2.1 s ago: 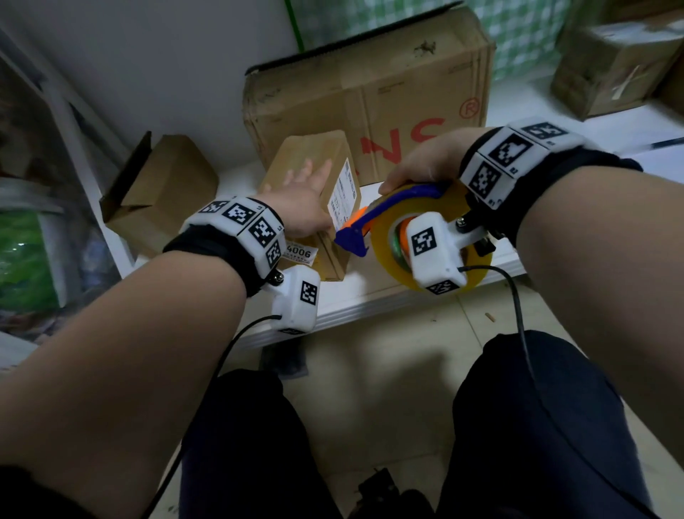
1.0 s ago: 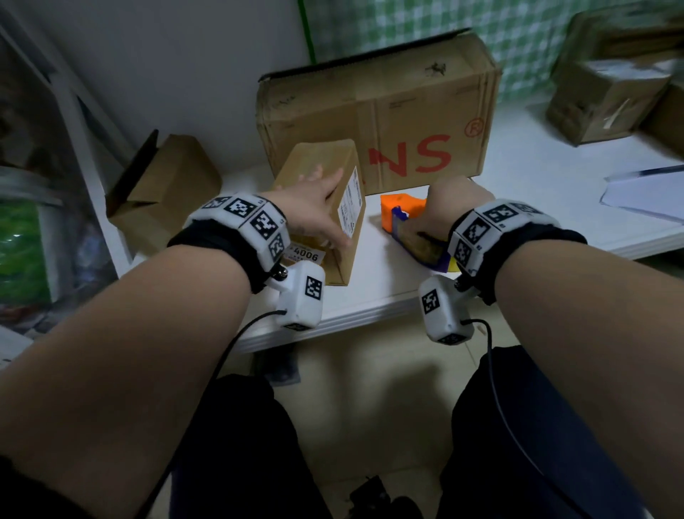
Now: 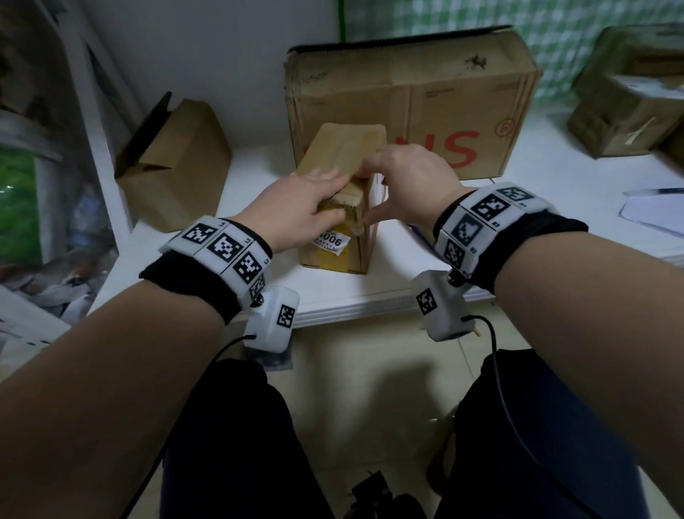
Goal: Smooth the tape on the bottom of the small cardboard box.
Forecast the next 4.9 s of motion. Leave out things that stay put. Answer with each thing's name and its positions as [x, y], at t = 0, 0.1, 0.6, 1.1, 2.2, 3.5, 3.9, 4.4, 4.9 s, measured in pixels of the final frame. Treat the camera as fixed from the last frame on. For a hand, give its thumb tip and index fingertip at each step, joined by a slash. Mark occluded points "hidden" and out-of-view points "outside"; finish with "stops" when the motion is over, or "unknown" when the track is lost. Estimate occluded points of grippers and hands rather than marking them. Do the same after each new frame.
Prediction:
left hand: [343, 210]/[347, 168] [344, 210]/[348, 167] [346, 208]/[348, 172] [326, 224]/[347, 170] [310, 207]/[329, 178] [322, 201]/[330, 176] [320, 205]/[330, 174] [336, 229]/[332, 178] [333, 194]/[329, 178]
right hand: [362, 220]/[363, 177] [362, 222]/[363, 178] [362, 221]/[362, 178] [357, 226]/[362, 181] [360, 200]/[367, 179] [336, 221]/[370, 180] [355, 222]/[372, 176] [344, 213]/[368, 176] [345, 172]/[369, 178]

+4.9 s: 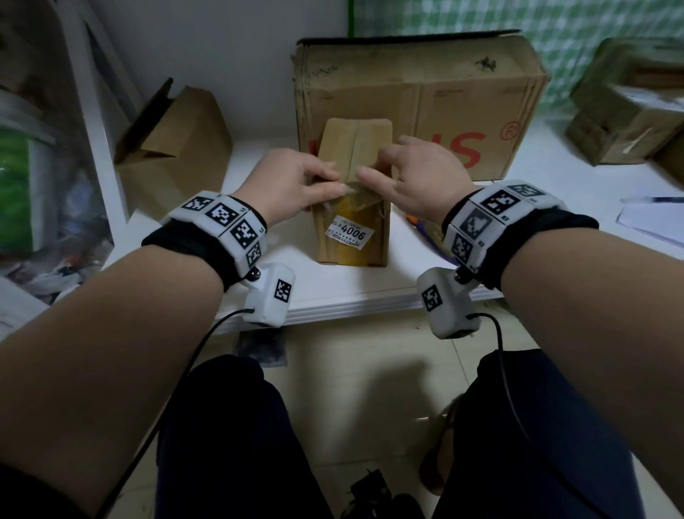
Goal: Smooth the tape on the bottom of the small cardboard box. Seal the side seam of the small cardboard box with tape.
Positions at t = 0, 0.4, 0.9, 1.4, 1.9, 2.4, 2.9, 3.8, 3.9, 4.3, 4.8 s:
small taped cardboard box: [354, 192] [352, 191] [353, 191] [353, 192] [347, 195] [344, 212] [361, 210] [374, 200] [375, 198] [375, 194] [373, 201]
blue and orange tape dispenser: [430, 232] [430, 232] [430, 232] [430, 232] [430, 232] [430, 232] [430, 232] [472, 227] [474, 227] [485, 196] [496, 126]
left hand: [343, 189]/[339, 173] [338, 207]/[334, 176] [351, 199]/[338, 174] [333, 214]/[336, 180] [349, 182]/[336, 171] [287, 235]/[312, 168] [357, 180]/[352, 165] [373, 213]/[382, 171] [372, 211]/[382, 169] [376, 203]/[378, 172] [353, 71]/[358, 114]
right hand: [357, 167]/[380, 175] [348, 193]/[373, 169] [354, 196]/[375, 171] [360, 205]/[372, 170] [378, 230]/[360, 170] [394, 180]/[393, 137] [392, 184]/[390, 177] [450, 241]/[478, 243] [444, 235]/[474, 242] [478, 167]/[477, 185] [504, 54]/[494, 95]

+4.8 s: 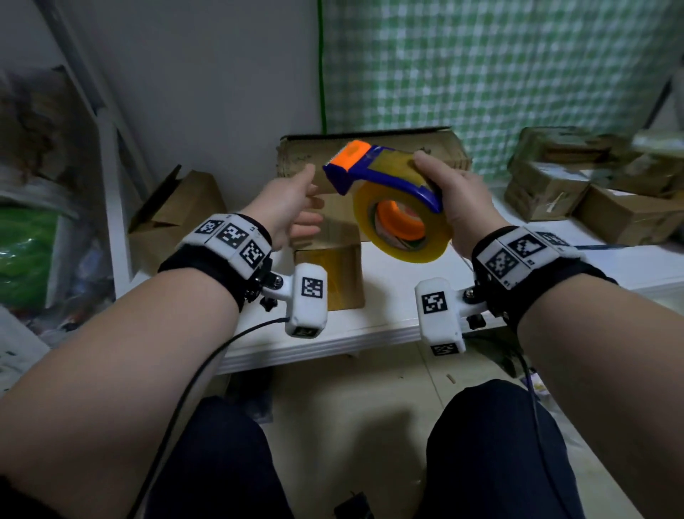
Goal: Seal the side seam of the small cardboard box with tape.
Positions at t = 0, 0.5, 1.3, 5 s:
blue and orange tape dispenser: [393, 203] [379, 211] [401, 217] hidden
left hand: [312, 167]/[320, 192] [311, 182]/[314, 186] [254, 197]/[254, 205] unknown
right hand: [406, 158]/[408, 180] [391, 167]/[389, 187] [387, 172]/[393, 189] unknown

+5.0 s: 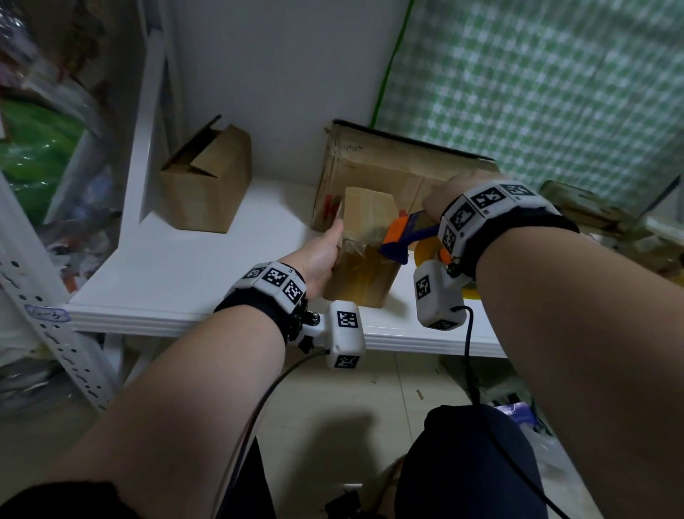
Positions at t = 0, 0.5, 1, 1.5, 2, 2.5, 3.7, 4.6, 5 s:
small taped cardboard box: hidden [371, 246] [363, 242] [359, 243] [364, 244] [377, 241] [392, 241] [386, 240] [386, 240]
blue and orange tape dispenser: hidden hidden [432, 255] [443, 255] [455, 257] [463, 277] [480, 292] [451, 298] [467, 267]

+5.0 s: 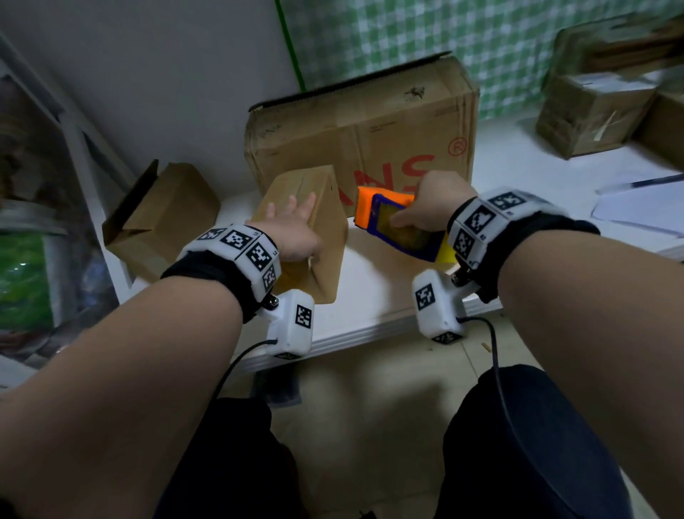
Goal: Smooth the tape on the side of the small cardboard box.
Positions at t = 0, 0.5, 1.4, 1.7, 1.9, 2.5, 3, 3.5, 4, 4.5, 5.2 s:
small taped cardboard box: [305, 231] [300, 231] [296, 239] [293, 242] [290, 242] [290, 245] [288, 246] [285, 247] [283, 248] [284, 245] [291, 246]
blue and orange tape dispenser: [406, 225] [373, 230] [399, 219] stops
left hand: [317, 256]/[310, 193] [322, 252]/[312, 194] [289, 262]/[299, 217] [297, 247]/[302, 216] [301, 250]/[302, 214] [301, 237]/[304, 228] [297, 251]/[304, 234] [272, 263]/[302, 223] [265, 271]/[289, 223] [268, 277]/[280, 224] [265, 273]/[279, 227]
right hand: [391, 219]/[424, 218] [363, 237]/[388, 234] [312, 256]/[300, 214] [309, 263]/[302, 211] [309, 264]/[302, 210] [303, 263]/[298, 213] [306, 263]/[301, 210] [296, 255]/[295, 214] [294, 247]/[296, 212] [293, 243]/[303, 217] [263, 246]/[316, 227]

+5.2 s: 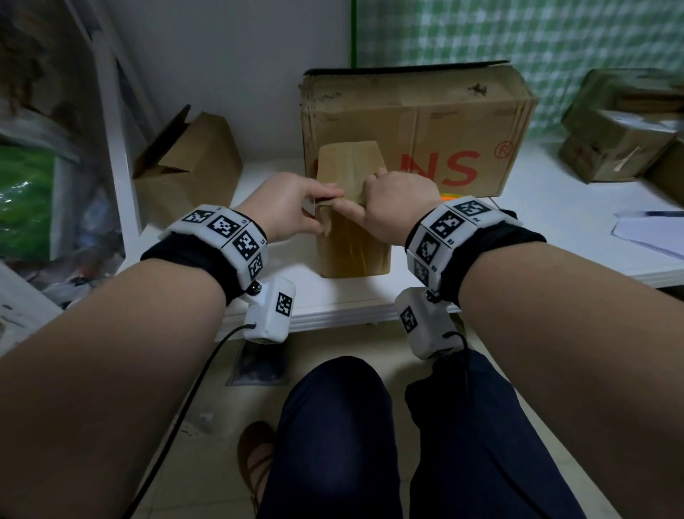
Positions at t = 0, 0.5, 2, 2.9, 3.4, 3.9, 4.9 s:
left hand: [323, 231]/[343, 187] [331, 223]/[343, 188] [365, 200]/[343, 195] [359, 218]/[342, 198] [362, 210]/[341, 198] [352, 216]/[344, 199] [338, 232]/[338, 201]
right hand: [332, 201]/[376, 196] [334, 200]/[374, 195] [362, 189]/[371, 194] [361, 211]/[366, 187] [364, 221]/[368, 185] [371, 212]/[365, 184] [372, 222]/[365, 184]

